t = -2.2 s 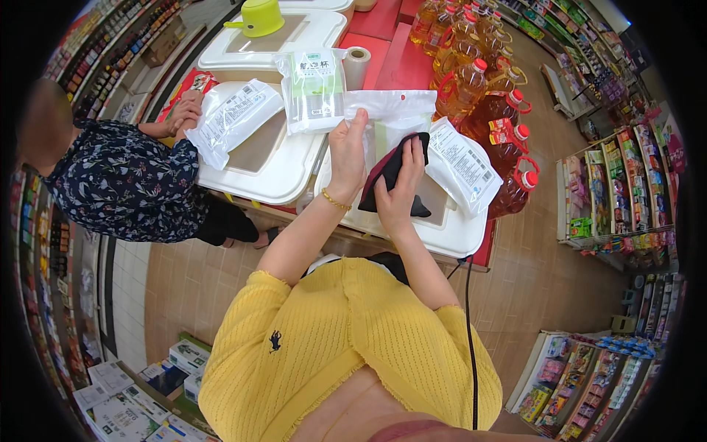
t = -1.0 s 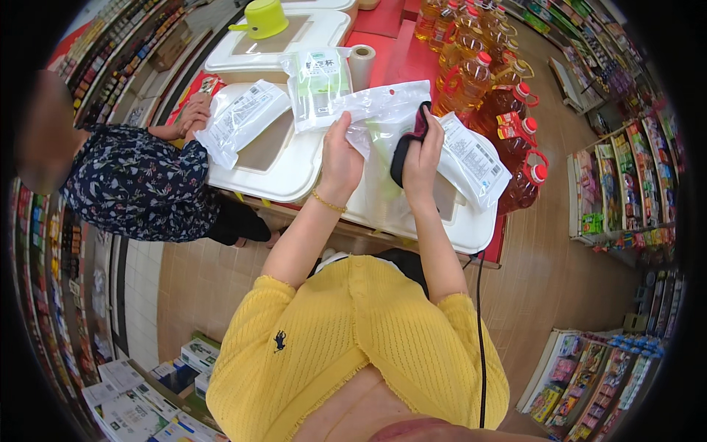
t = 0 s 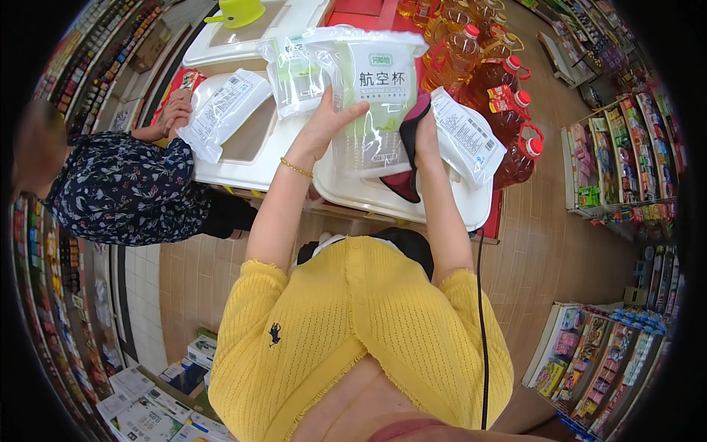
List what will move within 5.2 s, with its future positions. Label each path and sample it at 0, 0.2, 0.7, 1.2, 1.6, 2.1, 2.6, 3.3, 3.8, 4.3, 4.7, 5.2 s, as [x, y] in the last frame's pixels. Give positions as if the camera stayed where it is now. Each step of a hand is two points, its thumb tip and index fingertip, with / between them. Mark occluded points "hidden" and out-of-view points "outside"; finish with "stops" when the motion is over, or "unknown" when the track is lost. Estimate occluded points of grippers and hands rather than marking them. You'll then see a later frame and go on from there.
white and green pack of plastic cups: [378, 102] [371, 95] [364, 90] [399, 91] [404, 100] [408, 128] [364, 114] [353, 120] [365, 108] [364, 125] [372, 128] [376, 126]
black and maroon cloth: [409, 149] [403, 136] [413, 141] [412, 148] [406, 155] [442, 139] [390, 161] [364, 109] [373, 132] [376, 95] [385, 117] [387, 106]
left hand: [362, 98]/[351, 83] [356, 93]/[350, 85] [317, 77]/[341, 75] [361, 87]/[392, 83] [364, 94]/[393, 89] [380, 117]/[392, 120] [354, 125]/[343, 113] [365, 157]/[333, 110] [356, 151]/[339, 111] [372, 153]/[341, 106] [381, 160]/[350, 110] [379, 156]/[354, 106]
right hand: [423, 97]/[405, 89] [415, 99]/[412, 86] [433, 123]/[438, 101] [411, 138]/[441, 109] [424, 139]/[434, 114] [443, 142]/[447, 115] [380, 167]/[368, 141] [355, 99]/[376, 68] [357, 142]/[390, 105] [363, 79]/[397, 72] [379, 102]/[404, 91] [384, 80]/[414, 80]

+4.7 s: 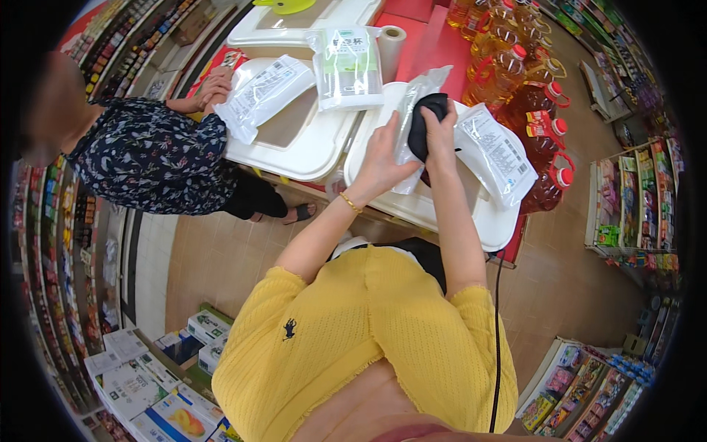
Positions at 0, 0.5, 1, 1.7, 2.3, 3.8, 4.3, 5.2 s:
white and green pack of plastic cups: [411, 133] [415, 132] [417, 132] [422, 135] [427, 128] [407, 146] [398, 147] [381, 123]
black and maroon cloth: [424, 124] [428, 114] [430, 120] [430, 114] [441, 122] [424, 136] [424, 155] [411, 135]
left hand: [415, 166]/[392, 112] [413, 162]/[396, 108] [419, 167]/[396, 113] [423, 161]/[409, 111] [424, 163]/[410, 115] [392, 163]/[387, 132] [392, 103]/[386, 101] [370, 75]/[373, 79]
right hand: [421, 108]/[446, 101] [428, 88]/[457, 92] [424, 103]/[440, 95] [426, 88]/[441, 93] [438, 104]/[441, 101] [425, 133]/[428, 117] [424, 150]/[424, 139] [418, 134]/[419, 121]

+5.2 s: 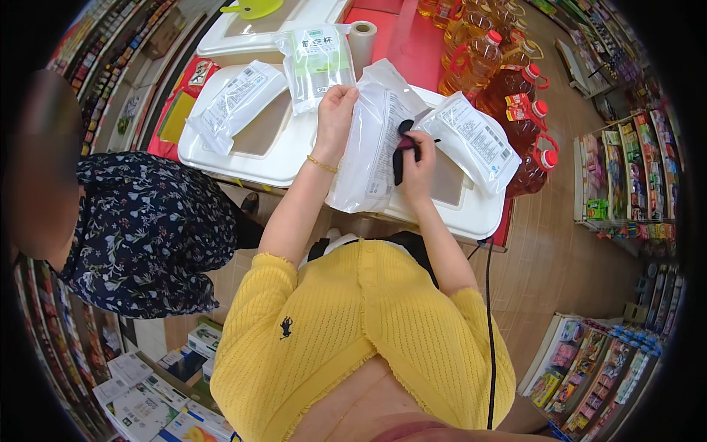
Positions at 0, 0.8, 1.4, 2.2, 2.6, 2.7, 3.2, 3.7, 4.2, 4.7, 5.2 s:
white and green pack of plastic cups: [372, 141] [365, 160] [387, 172] [391, 169] [380, 168] [380, 168] [375, 160] [374, 155] [378, 163] [385, 171] [394, 170]
black and maroon cloth: [403, 150] [376, 129] [398, 181] [407, 168] [394, 159] [395, 159] [394, 144] [384, 172] [397, 173] [406, 142] [428, 144]
left hand: [357, 92]/[360, 95] [367, 96]/[368, 99] [397, 105]/[394, 113] [402, 101]/[402, 108] [400, 98]/[399, 108] [397, 101]/[394, 112] [388, 92]/[387, 102] [382, 84]/[384, 93] [386, 119]/[392, 120] [397, 122]/[402, 123] [402, 122]/[409, 124]
right hand: [410, 149]/[411, 136] [379, 111]/[382, 103] [403, 170]/[402, 161] [414, 153]/[413, 143] [393, 145]/[392, 137] [396, 141]/[395, 132] [396, 126]/[394, 117] [388, 158]/[385, 150] [404, 149]/[406, 143] [412, 113]/[416, 114] [424, 106]/[425, 113]

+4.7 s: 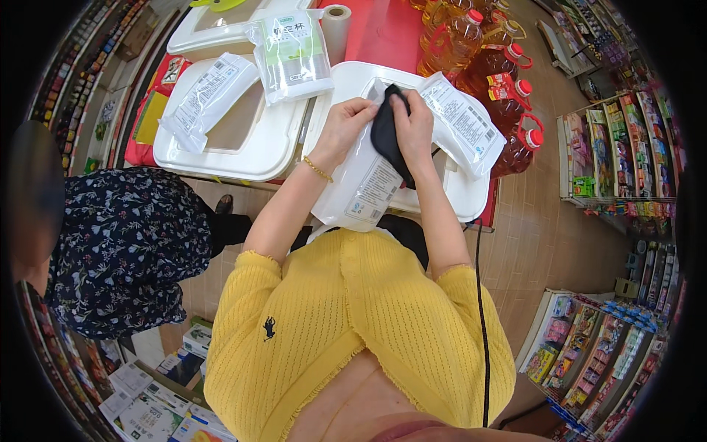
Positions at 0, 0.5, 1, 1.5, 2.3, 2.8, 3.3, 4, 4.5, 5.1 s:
white and green pack of plastic cups: [365, 164] [374, 162] [365, 161] [350, 149] [349, 154] [369, 124] [456, 102] [469, 112] stops
white and green pack of plastic cups: [293, 56] [293, 56] [293, 56] [293, 56] [293, 56] [293, 56] [293, 56] [294, 54] [305, 69] [334, 88]
black and maroon cloth: [387, 130] [410, 132] [382, 134] [396, 142] [409, 168] [404, 167] [410, 174] [407, 166] [400, 169] [336, 159]
left hand: [375, 109]/[382, 110] [382, 109]/[389, 111] [366, 102]/[374, 102] [336, 100]/[347, 103] [329, 151]/[322, 132] [330, 113]/[349, 112] [437, 109]/[410, 99] [294, 76]/[267, 76] [285, 83]/[297, 80] [320, 98]/[336, 92]
right hand: [392, 99]/[396, 99] [405, 90]/[407, 98] [380, 108]/[383, 79] [407, 112]/[418, 94] [428, 148]/[431, 136] [421, 147]/[424, 135] [421, 146]/[426, 134] [421, 148]/[426, 133] [409, 164]/[414, 139] [340, 141]/[334, 129]

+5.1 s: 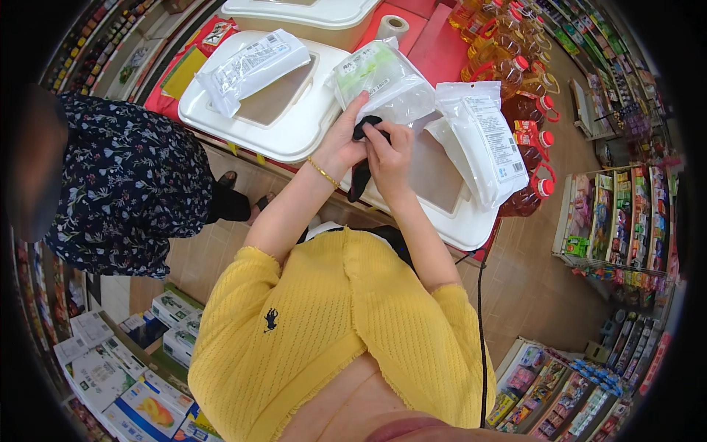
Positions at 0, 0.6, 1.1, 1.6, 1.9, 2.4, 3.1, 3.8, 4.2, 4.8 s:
white and green pack of plastic cups: [381, 86] [388, 88] [401, 117] [397, 137] [408, 149] [430, 158] [437, 121] [426, 107] [456, 127] [436, 121]
black and maroon cloth: [362, 152] [416, 144] [413, 166] [430, 161] [437, 180] [465, 176] [474, 166] stops
left hand: [365, 92]/[378, 92] [377, 150]/[349, 103] [379, 158]/[368, 113] [364, 109]/[369, 92] [375, 117]/[380, 102] [402, 119]/[403, 102] [410, 88]/[427, 89] [404, 122]/[400, 110] [423, 120]/[414, 89] [416, 134]/[405, 110]
right hand: [371, 137]/[370, 123] [427, 125]/[440, 105] [450, 127]/[455, 110] [466, 119]/[448, 105] [455, 119]/[467, 99] [512, 141]/[517, 131] [433, 125]/[478, 86] [409, 144]/[459, 122] [487, 141]/[454, 116] [471, 145]/[448, 132]

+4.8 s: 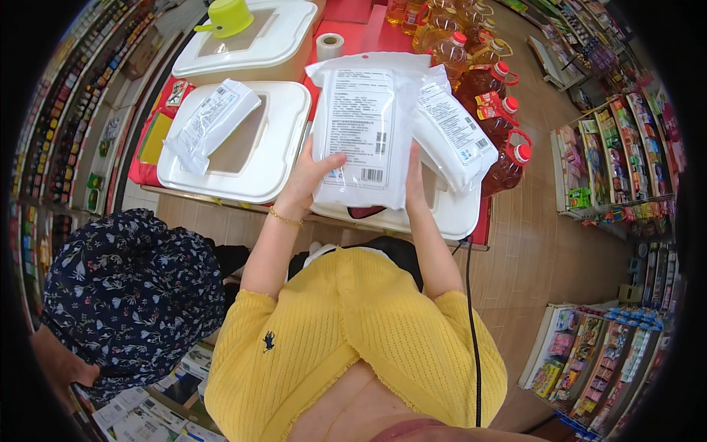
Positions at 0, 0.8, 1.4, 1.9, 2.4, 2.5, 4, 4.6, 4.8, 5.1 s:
white and green pack of plastic cups: [365, 133] [324, 141] [333, 162] [308, 145] [297, 140] [297, 140] [301, 135] [283, 143] [295, 125] [298, 130]
black and maroon cloth: [365, 211] [398, 168] [374, 128] [380, 168] [369, 162] [372, 161] [395, 166] [380, 171] [382, 139] [373, 120]
left hand: [343, 155]/[333, 131] [312, 159]/[295, 136] [318, 172]/[315, 140] [311, 140]/[317, 112] [349, 157]/[345, 115] [349, 158]/[347, 116] [350, 151]/[347, 111] [329, 145]/[332, 107] [335, 135]/[342, 92] [336, 140]/[342, 97]
right hand: [412, 144]/[388, 137] [402, 159]/[402, 151] [367, 123]/[367, 119] [362, 159]/[363, 151] [359, 145]/[360, 140] [353, 144]/[355, 141] [359, 162]/[362, 160] [353, 169]/[347, 159] [350, 130]/[344, 121] [346, 108]/[343, 101]

